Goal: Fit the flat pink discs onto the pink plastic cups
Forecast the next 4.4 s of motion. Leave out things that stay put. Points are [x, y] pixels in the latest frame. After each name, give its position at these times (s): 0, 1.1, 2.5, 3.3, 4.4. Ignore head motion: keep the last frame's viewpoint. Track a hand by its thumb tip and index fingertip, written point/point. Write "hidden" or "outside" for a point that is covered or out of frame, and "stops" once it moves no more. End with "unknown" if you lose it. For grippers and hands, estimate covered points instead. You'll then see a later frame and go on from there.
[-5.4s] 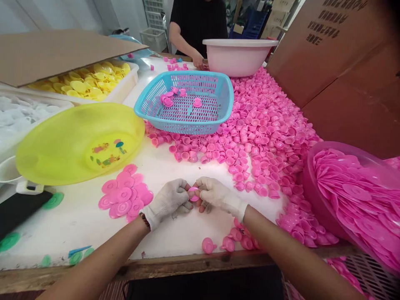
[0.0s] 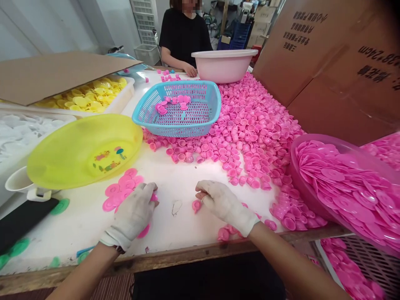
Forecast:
flat pink disc: [153, 197] [197, 205] hidden hidden hidden
flat pink disc: hidden [147, 211] [147, 211] [149, 213] [203, 193]
small pink cup: hidden hidden [233, 182] [202, 197] [205, 191]
left hand: [154, 200]/[156, 193] [196, 206]/[195, 202] [146, 212]/[146, 215] [149, 214]/[151, 210] [205, 188]/[201, 190]
right hand: [203, 195]/[200, 199] [195, 203]/[194, 202] [238, 190]/[233, 184] [212, 199]/[206, 196] [206, 193]/[203, 192]

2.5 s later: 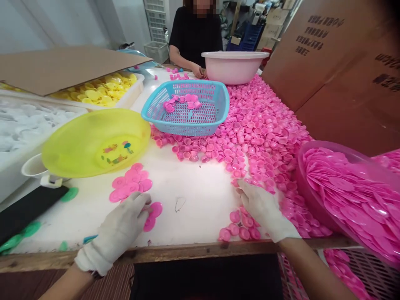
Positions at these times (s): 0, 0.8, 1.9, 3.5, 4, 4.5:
flat pink disc: [155, 209] [153, 207] [207, 192] [198, 204] [212, 95] hidden
small pink cup: [236, 183] [205, 195] [208, 190] hidden hidden hidden
flat pink disc: hidden hidden hidden hidden [131, 220] [154, 212]
left hand: [150, 206]/[149, 209] [152, 208]/[154, 205] [209, 187]/[204, 189] [186, 202]/[184, 195] [126, 222]/[136, 222] [155, 207]/[151, 209]
right hand: [241, 192]/[236, 185] [215, 199]/[209, 195] [209, 192]/[206, 191] [203, 203]/[202, 203] [233, 150]/[226, 146] [223, 176]/[217, 174]

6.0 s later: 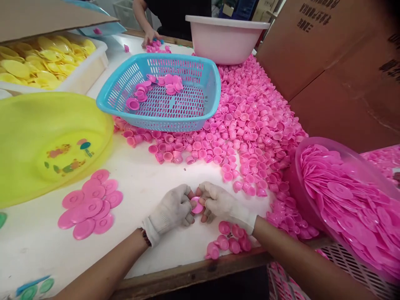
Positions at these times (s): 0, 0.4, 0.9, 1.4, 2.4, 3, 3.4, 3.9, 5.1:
flat pink disc: hidden hidden hidden hidden [172, 214] [200, 209] [196, 206] [194, 207] hidden
small pink cup: hidden hidden hidden hidden [193, 206] [203, 201] [197, 201] hidden hidden
left hand: [196, 203]/[194, 202] [196, 211]/[196, 204] [195, 214]/[194, 204] [151, 244]/[150, 233] [173, 219]/[170, 218] [198, 206]/[197, 206] [199, 205]/[194, 206] [198, 212]/[196, 204] [102, 208]/[109, 204]
right hand: [199, 203]/[198, 198] [198, 206]/[194, 201] [194, 204]/[192, 201] [195, 202]/[193, 200] [203, 206]/[197, 203] [202, 200]/[201, 198] [199, 203]/[196, 203] [193, 200]/[194, 201] [211, 215]/[204, 215]

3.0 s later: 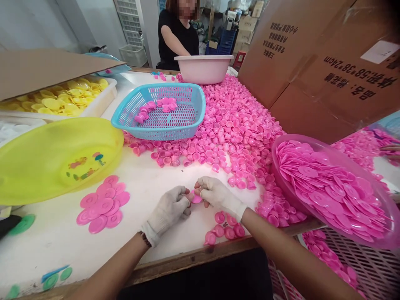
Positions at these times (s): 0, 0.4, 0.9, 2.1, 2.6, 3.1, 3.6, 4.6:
flat pink disc: hidden hidden hidden [118, 192] [200, 206] [200, 213] [201, 215] [177, 98]
left hand: [193, 195]/[193, 196] [195, 196]/[191, 197] [194, 202]/[193, 197] [117, 197]/[121, 195] [201, 202]/[199, 207] [203, 202]/[198, 204] [200, 205]/[198, 204] [164, 125]/[159, 109]
right hand: [198, 192]/[196, 190] [195, 195]/[193, 196] [191, 194]/[191, 195] [205, 203]/[200, 204] [203, 204]/[202, 204] [203, 205]/[200, 200] [199, 201]/[199, 201] [240, 205]/[235, 207]

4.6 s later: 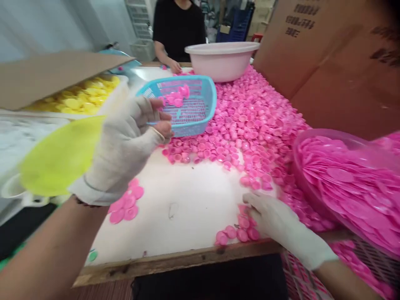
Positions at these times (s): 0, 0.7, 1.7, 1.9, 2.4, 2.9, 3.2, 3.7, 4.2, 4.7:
flat pink disc: hidden [117, 186] [201, 208] [201, 205] [195, 186] hidden hidden hidden hidden hidden
flat pink disc: hidden hidden hidden hidden hidden [116, 183] [127, 193] [200, 194] [204, 197] [203, 193]
small pink cup: hidden hidden hidden hidden hidden [223, 169] [202, 196] [204, 186] [206, 192] hidden
left hand: [170, 123]/[165, 105] [115, 187]/[122, 187] [205, 203]/[199, 205] [202, 211]/[200, 207] [153, 179]/[155, 174] [122, 182]/[118, 182] [132, 193]/[131, 192] [201, 188]/[197, 187] [207, 192]/[202, 194] [206, 199]/[203, 194]
right hand: [252, 206]/[247, 207] [212, 198]/[204, 191] [199, 207]/[199, 203] [201, 203]/[200, 203] [200, 184]/[197, 182] [226, 169]/[224, 167] [205, 194]/[201, 196] [204, 185]/[204, 191] [205, 193]/[204, 193] [202, 192]/[203, 192]

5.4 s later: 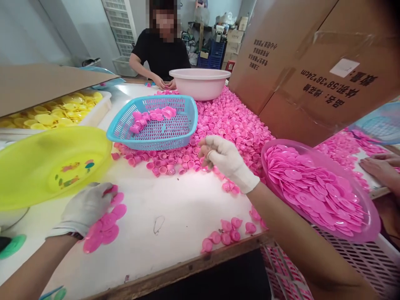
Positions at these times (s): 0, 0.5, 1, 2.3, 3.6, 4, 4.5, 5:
flat pink disc: [111, 191] [147, 200] [189, 198] [197, 202] [174, 98] [163, 130] hidden hidden
flat pink disc: hidden hidden [117, 200] [117, 200] [117, 200] [114, 197] [114, 190] [185, 208]
small pink cup: hidden hidden hidden hidden [174, 223] [162, 212] [184, 210] [188, 204]
left hand: [114, 189]/[114, 194] [143, 202]/[144, 202] [190, 198]/[188, 199] [195, 202]/[194, 197] [166, 222]/[168, 222] [108, 200]/[109, 204] [116, 192]/[113, 200] [183, 206]/[183, 209]
right hand: [205, 153]/[199, 148] [201, 193]/[197, 195] [198, 198]/[195, 196] [196, 195]/[199, 197] [181, 222]/[177, 225] [167, 226]/[161, 224] [189, 213]/[185, 210] [188, 205]/[187, 205]

